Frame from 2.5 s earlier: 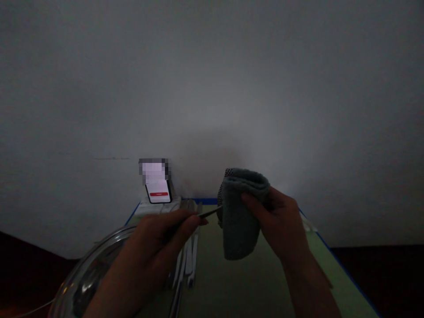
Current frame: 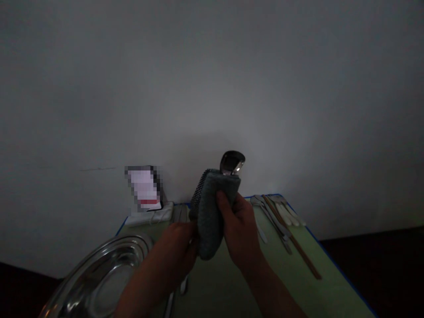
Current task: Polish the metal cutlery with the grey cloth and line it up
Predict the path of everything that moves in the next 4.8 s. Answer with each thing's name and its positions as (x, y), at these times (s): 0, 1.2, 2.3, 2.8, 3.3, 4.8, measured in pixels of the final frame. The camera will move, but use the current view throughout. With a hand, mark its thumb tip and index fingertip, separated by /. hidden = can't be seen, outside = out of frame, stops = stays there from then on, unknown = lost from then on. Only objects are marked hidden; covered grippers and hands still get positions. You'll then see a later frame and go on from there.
grey cloth: (212, 208) (236, 252) (232, 260) (245, 254) (240, 257) (246, 253)
metal spoon: (219, 191) (223, 239) (216, 237) (200, 224) (202, 230) (200, 227)
left hand: (196, 237)/(205, 248) (201, 253)/(208, 216) (213, 253)/(205, 217) (183, 221)/(174, 201) (200, 231)/(192, 214) (184, 216)/(187, 221)
right hand: (219, 192)/(211, 195) (223, 243)/(228, 247) (217, 248)/(220, 253) (230, 237)/(230, 242) (224, 242)/(227, 248) (228, 233)/(228, 239)

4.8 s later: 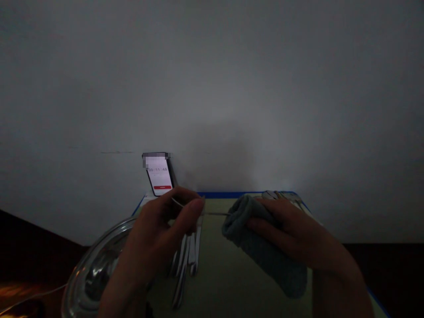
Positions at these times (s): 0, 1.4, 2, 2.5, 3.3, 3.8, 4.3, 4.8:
grey cloth: (264, 245) (243, 236) (235, 224) (237, 195) (232, 199) (235, 197) (224, 215) (234, 247)
metal spoon: (215, 214) (214, 206) (188, 185) (198, 188) (215, 210) (218, 217) (223, 242) (226, 261)
left hand: (200, 201)/(202, 206) (209, 204)/(207, 191) (188, 179)/(203, 187) (200, 191)/(207, 210) (218, 221)/(222, 229) (216, 231)/(218, 239) unknown
right hand: (245, 222)/(243, 229) (230, 220)/(229, 220) (231, 209)/(224, 211) (244, 175)/(235, 178) (233, 185)/(230, 183) (246, 184)/(232, 189) (230, 205)/(222, 209) (235, 235)/(232, 227)

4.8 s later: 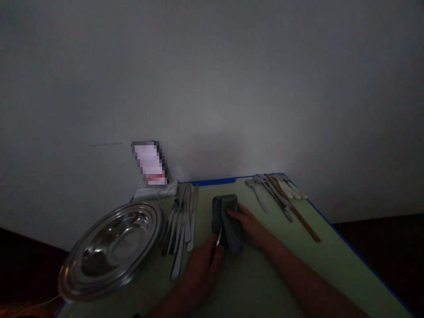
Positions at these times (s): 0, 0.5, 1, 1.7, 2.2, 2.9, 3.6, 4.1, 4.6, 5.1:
grey cloth: (226, 221) (227, 216) (227, 215) (230, 209) (230, 211) (231, 210) (232, 207) (228, 211) stops
metal spoon: (220, 235) (216, 224) (217, 221) (220, 219) (220, 224) (219, 213) (219, 215) (223, 228) stops
left hand: (222, 244)/(226, 239) (214, 238)/(217, 244) (213, 229)/(217, 239) (218, 227)/(216, 244) (218, 230)/(220, 246) (211, 221)/(211, 241) (213, 225)/(216, 241) (225, 241)/(225, 255) stops
right hand: (226, 210)/(224, 205) (225, 205)/(222, 202) (228, 202)/(225, 200) (234, 195)/(227, 196) (232, 197)/(226, 200) (237, 191)/(225, 195) (238, 190)/(229, 192) (226, 206)/(226, 197) (229, 199)/(226, 200) (236, 192)/(227, 199)

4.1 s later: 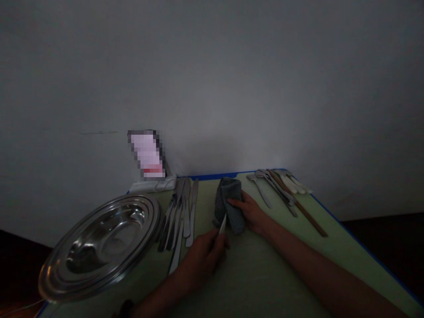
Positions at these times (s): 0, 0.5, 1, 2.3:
metal spoon: (224, 222) (224, 225) (225, 224) (225, 210)
right hand: (227, 199)/(227, 191) (231, 192)/(227, 193) (238, 185)/(228, 192) (235, 189)/(226, 188)

